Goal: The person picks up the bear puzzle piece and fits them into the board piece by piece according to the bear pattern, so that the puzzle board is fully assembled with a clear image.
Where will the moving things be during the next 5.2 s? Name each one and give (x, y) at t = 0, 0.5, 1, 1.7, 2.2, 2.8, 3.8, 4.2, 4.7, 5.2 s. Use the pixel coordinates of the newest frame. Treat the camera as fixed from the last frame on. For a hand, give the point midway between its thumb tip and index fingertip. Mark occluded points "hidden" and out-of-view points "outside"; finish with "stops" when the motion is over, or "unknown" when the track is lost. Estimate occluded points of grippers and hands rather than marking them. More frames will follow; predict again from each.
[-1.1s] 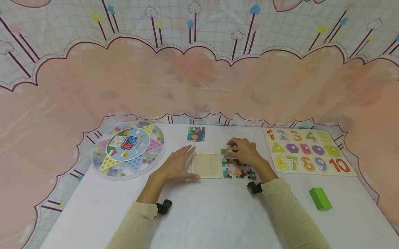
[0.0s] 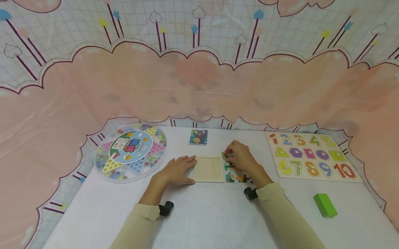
light green corner puzzle piece: (225, 155) (220, 156) (209, 160) (200, 162) stops
right hand: (220, 158) (215, 157) (204, 161) (196, 161) (197, 161) (197, 161) (215, 150) (232, 149) (235, 155) (235, 157)

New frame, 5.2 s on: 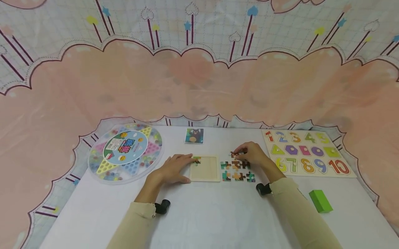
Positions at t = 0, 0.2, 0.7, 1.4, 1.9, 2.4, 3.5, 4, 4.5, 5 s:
bear face puzzle piece: (234, 154) (234, 154) (235, 151) (222, 153) (206, 158) stops
right hand: (231, 155) (230, 155) (231, 152) (218, 154) (202, 158) (200, 160) (200, 161) (200, 160) (200, 160) (216, 145)

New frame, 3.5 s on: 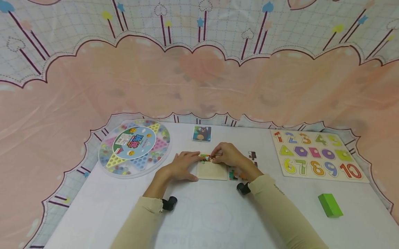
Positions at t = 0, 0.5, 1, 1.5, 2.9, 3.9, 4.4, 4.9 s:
dark purple corner puzzle piece: (252, 155) (252, 155) (252, 155) (252, 155) (254, 154) (252, 152) (234, 152) (221, 156)
right hand: (207, 159) (207, 159) (207, 158) (224, 143) (246, 156) (245, 153) (228, 152) (216, 157)

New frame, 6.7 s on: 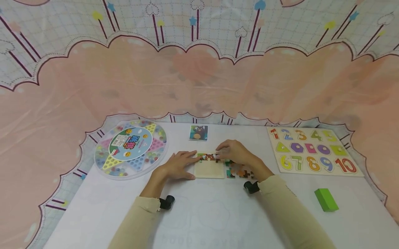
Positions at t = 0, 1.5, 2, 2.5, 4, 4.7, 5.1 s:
teal edge puzzle piece: (229, 163) (229, 162) (228, 161) (222, 162) (200, 162) stops
right hand: (212, 154) (225, 164) (225, 164) (219, 161) (197, 164) stops

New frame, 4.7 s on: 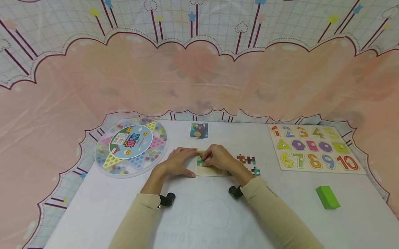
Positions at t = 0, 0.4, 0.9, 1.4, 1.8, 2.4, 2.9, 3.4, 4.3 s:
bear belly puzzle piece: (241, 159) (241, 159) (241, 159) (241, 159) (241, 159) (241, 158) (238, 153) (225, 157) (208, 161)
right hand: (198, 163) (198, 162) (219, 150) (234, 157) (234, 160) (234, 159) (231, 153) (219, 158) (203, 162)

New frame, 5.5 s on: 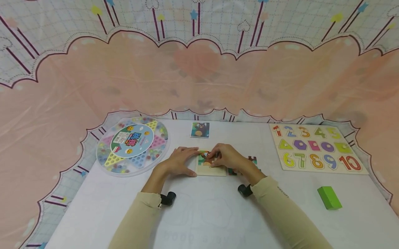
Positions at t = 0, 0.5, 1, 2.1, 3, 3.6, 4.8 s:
brown and dark green puzzle piece: (252, 160) (252, 160) (252, 160) (252, 160) (253, 159) (252, 157) (222, 156)
right hand: (205, 162) (206, 160) (206, 160) (238, 151) (247, 159) (249, 160) (215, 157)

